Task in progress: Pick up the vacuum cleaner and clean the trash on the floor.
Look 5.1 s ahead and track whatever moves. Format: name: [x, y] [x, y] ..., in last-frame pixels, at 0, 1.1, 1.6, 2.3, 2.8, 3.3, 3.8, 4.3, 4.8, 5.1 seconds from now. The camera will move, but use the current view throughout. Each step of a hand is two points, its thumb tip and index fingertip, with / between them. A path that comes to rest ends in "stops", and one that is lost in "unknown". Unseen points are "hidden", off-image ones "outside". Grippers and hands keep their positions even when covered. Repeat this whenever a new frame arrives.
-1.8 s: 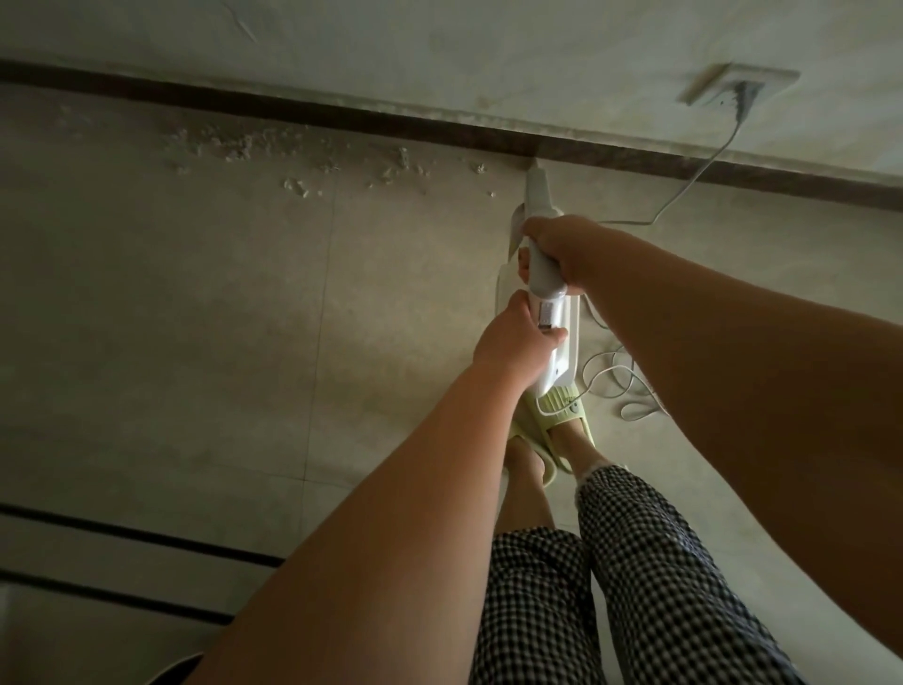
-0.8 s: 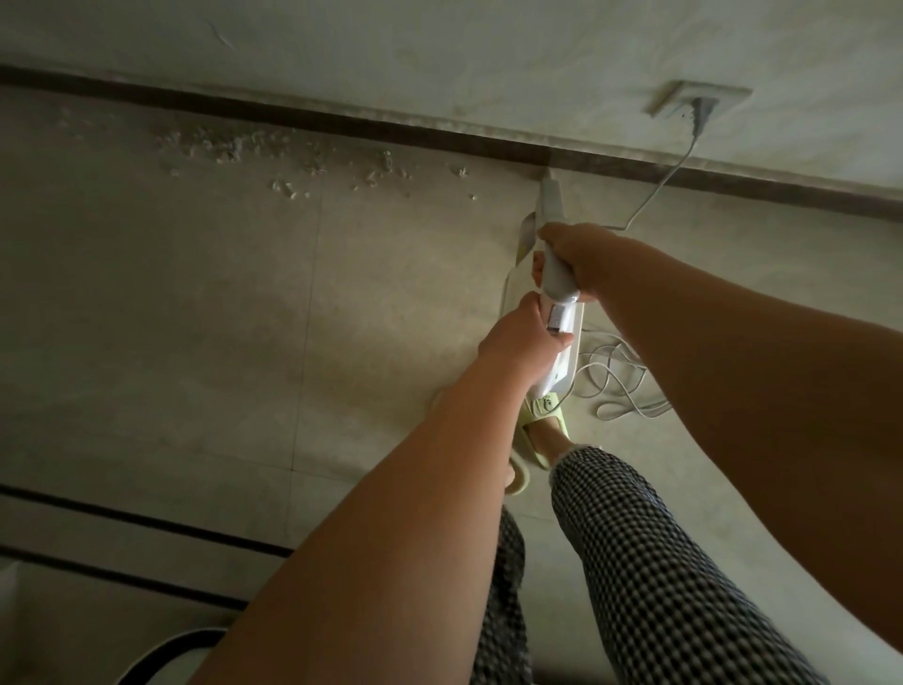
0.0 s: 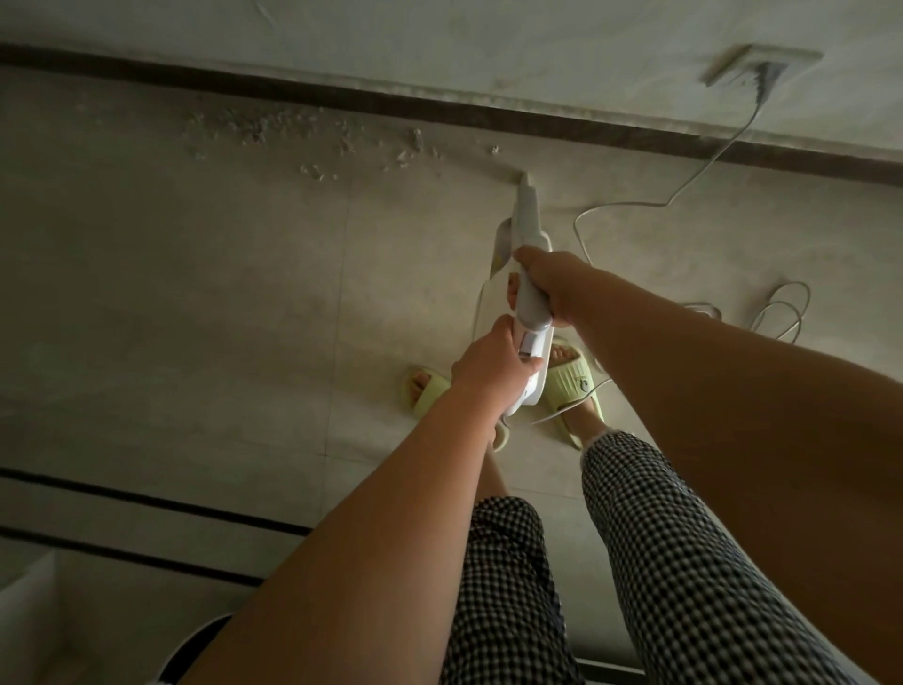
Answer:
white corded vacuum cleaner: [519, 294] [488, 256] [462, 268] [514, 256] [488, 282] [482, 276] [415, 296] [406, 275] [416, 249] [411, 247]
left hand: [541, 353]/[516, 334] [507, 307]/[488, 289] [481, 322]/[463, 305] [528, 310]/[512, 285] [501, 342]/[482, 318] [511, 331]/[487, 308] [434, 350]/[416, 328] [423, 329]/[407, 313] [437, 299]/[419, 282] [432, 296]/[415, 281]
right hand: [511, 255]/[510, 268] [487, 211]/[486, 227] [455, 228]/[455, 244] [519, 213]/[514, 226] [481, 244]/[481, 258] [471, 243]/[472, 255] [408, 256]/[408, 273] [405, 237]/[402, 252] [412, 205]/[407, 224] [408, 204]/[404, 222]

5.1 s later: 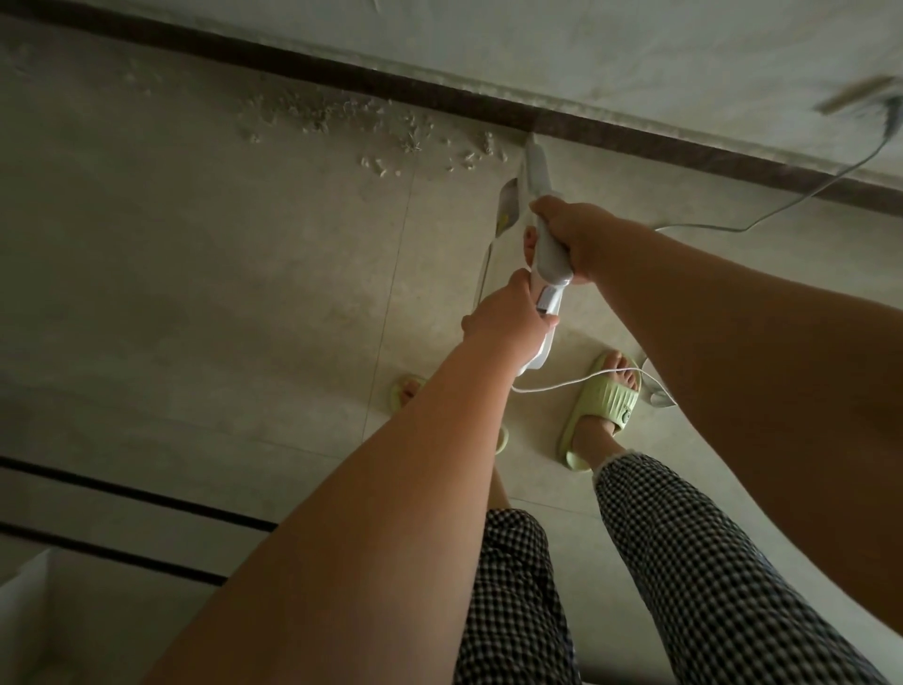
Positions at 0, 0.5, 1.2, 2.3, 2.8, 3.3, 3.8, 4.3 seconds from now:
white corded vacuum cleaner: [531, 256] [502, 285] [495, 279] [498, 251] [495, 253] [495, 252] [492, 253] [484, 251]
left hand: [552, 310]/[530, 292] [528, 348]/[504, 328] [519, 341]/[496, 319] [522, 305]/[499, 288] [522, 306]/[497, 287] [521, 305]/[497, 285] [519, 306]/[495, 287] [513, 304]/[489, 284]
right hand: [529, 210]/[523, 229] [496, 245]/[494, 265] [487, 239]/[488, 258] [492, 203]/[488, 224] [483, 208]/[484, 228] [481, 205]/[481, 227] [479, 206]/[478, 227] [470, 207]/[470, 229]

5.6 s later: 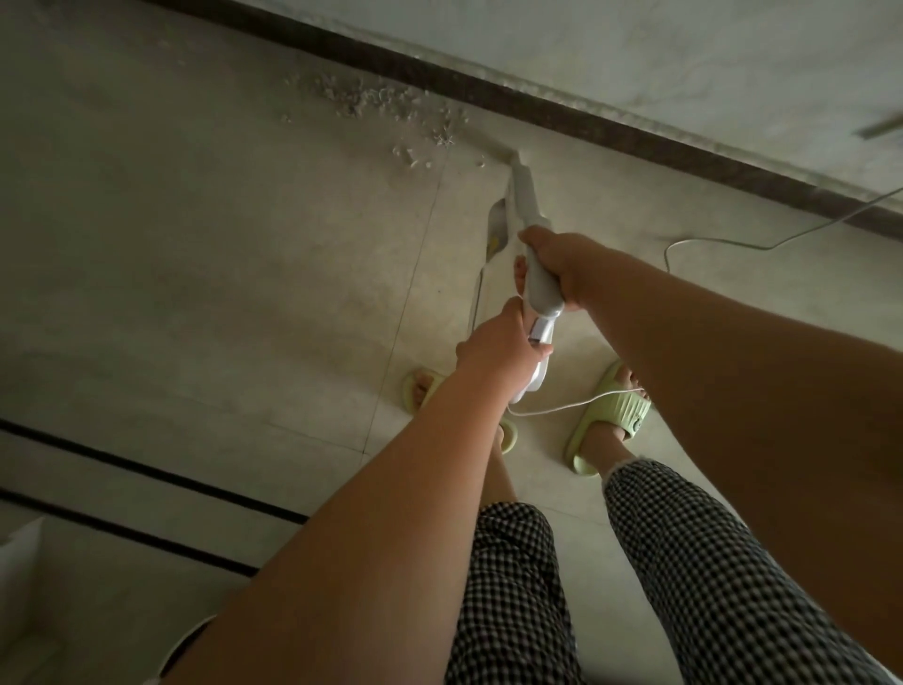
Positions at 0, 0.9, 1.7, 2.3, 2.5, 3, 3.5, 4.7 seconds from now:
white corded vacuum cleaner: [522, 278] [486, 260] [456, 218] [443, 174] [433, 183] [346, 192] [346, 192] [368, 254]
left hand: [547, 339]/[524, 319] [514, 314]/[490, 292] [481, 266]/[460, 252] [465, 233]/[435, 219] [456, 244]/[425, 238] [345, 254]/[328, 242] [353, 250]/[334, 239] [368, 320]/[350, 299]
right hand: [516, 237]/[514, 258] [474, 215]/[473, 235] [447, 169]/[444, 190] [436, 132]/[435, 145] [425, 143]/[427, 163] [354, 151]/[349, 169] [348, 148]/[346, 163] [377, 210]/[371, 231]

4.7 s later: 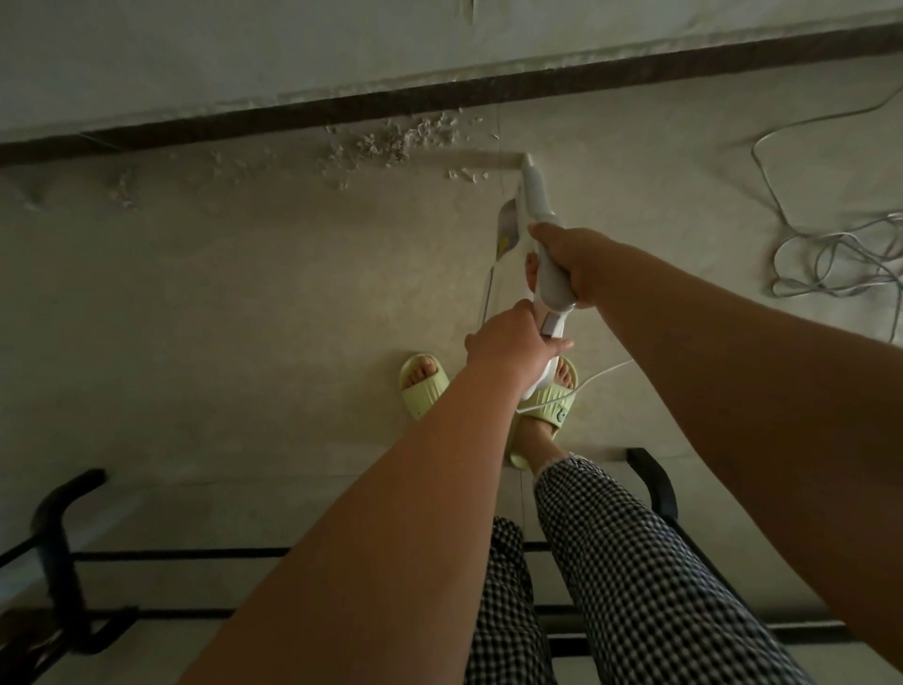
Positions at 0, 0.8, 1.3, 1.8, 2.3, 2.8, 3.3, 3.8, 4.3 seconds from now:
white corded vacuum cleaner: [536, 275] [542, 310] [522, 320] [443, 353] [443, 298] [424, 317] [417, 352] [384, 296] [437, 248]
left hand: [570, 335]/[534, 324] [569, 374]/[535, 354] [544, 384]/[510, 362] [471, 419]/[445, 397] [466, 356]/[440, 339] [433, 383]/[412, 361] [404, 417]/[390, 388] [388, 359]/[372, 337] [455, 306]/[432, 288]
right hand: [525, 232]/[526, 254] [536, 266]/[534, 287] [516, 275]/[513, 297] [432, 313]/[435, 333] [436, 256]/[438, 274] [424, 276]/[418, 296] [421, 313]/[415, 331] [385, 254]/[381, 272] [434, 205]/[433, 223]

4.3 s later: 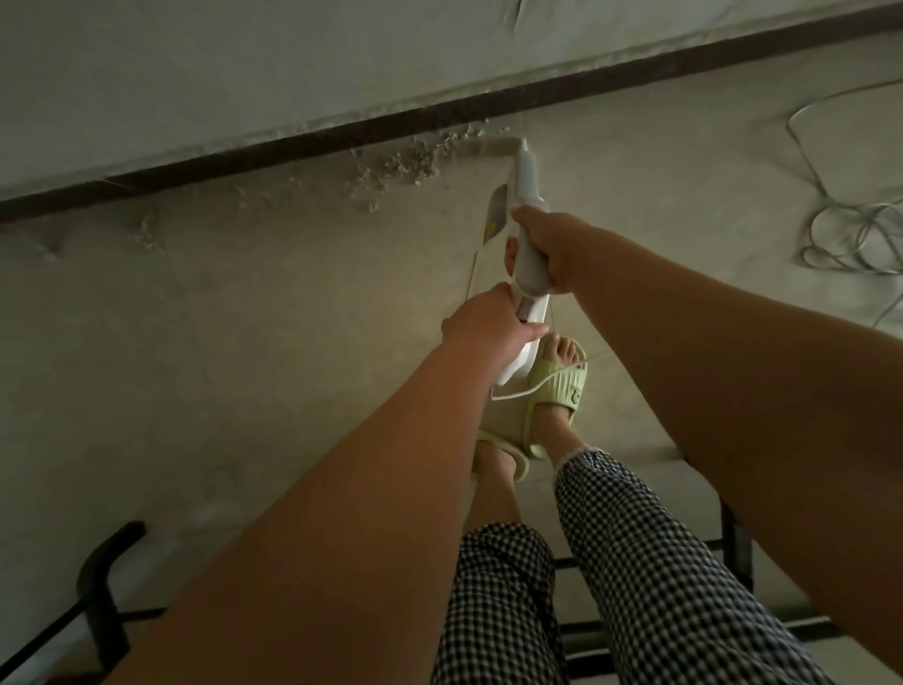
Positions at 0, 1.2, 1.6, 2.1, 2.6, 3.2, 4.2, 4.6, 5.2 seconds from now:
white corded vacuum cleaner: [518, 263] [533, 234] [532, 243] [532, 263] [525, 244] [508, 250] [490, 308] [494, 278] [478, 250]
left hand: [546, 321]/[512, 304] [576, 272]/[539, 271] [578, 283]/[541, 281] [579, 308]/[540, 304] [571, 286]/[533, 284] [555, 289]/[519, 289] [539, 356]/[504, 348] [536, 319]/[502, 313] [516, 290]/[485, 287]
right hand: [509, 219]/[512, 237] [503, 186]/[512, 207] [499, 198]/[508, 217] [502, 222]/[513, 241] [497, 198]/[508, 218] [482, 206]/[492, 224] [466, 267]/[477, 285] [467, 232]/[477, 249] [453, 202]/[464, 224]

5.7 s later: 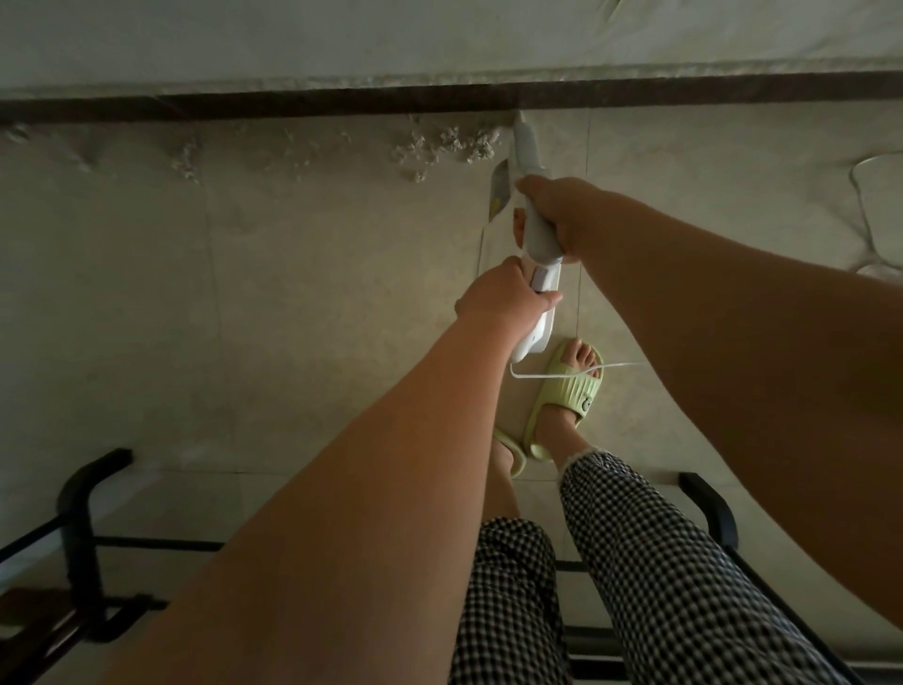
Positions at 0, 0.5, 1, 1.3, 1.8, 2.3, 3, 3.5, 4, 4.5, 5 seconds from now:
white corded vacuum cleaner: [526, 237] [529, 271] [505, 278] [504, 257] [483, 247] [481, 257] [439, 238] [419, 235] [411, 249] [399, 242] [385, 240]
left hand: [558, 285]/[521, 277] [560, 326]/[523, 317] [541, 334]/[508, 324] [538, 306]/[505, 299] [517, 295]/[487, 289] [508, 308]/[478, 298] [472, 284]/[445, 280] [451, 285]/[424, 277] [441, 297]/[417, 291] [429, 288]/[405, 282] [415, 285]/[392, 280]
right hand: [514, 190]/[520, 207] [515, 227]/[521, 246] [493, 237]/[499, 253] [486, 215]/[493, 231] [463, 204]/[469, 220] [467, 209]/[472, 228] [425, 193]/[430, 209] [403, 184]/[410, 209] [399, 207]/[401, 223] [382, 191]/[390, 214] [369, 190]/[374, 214]

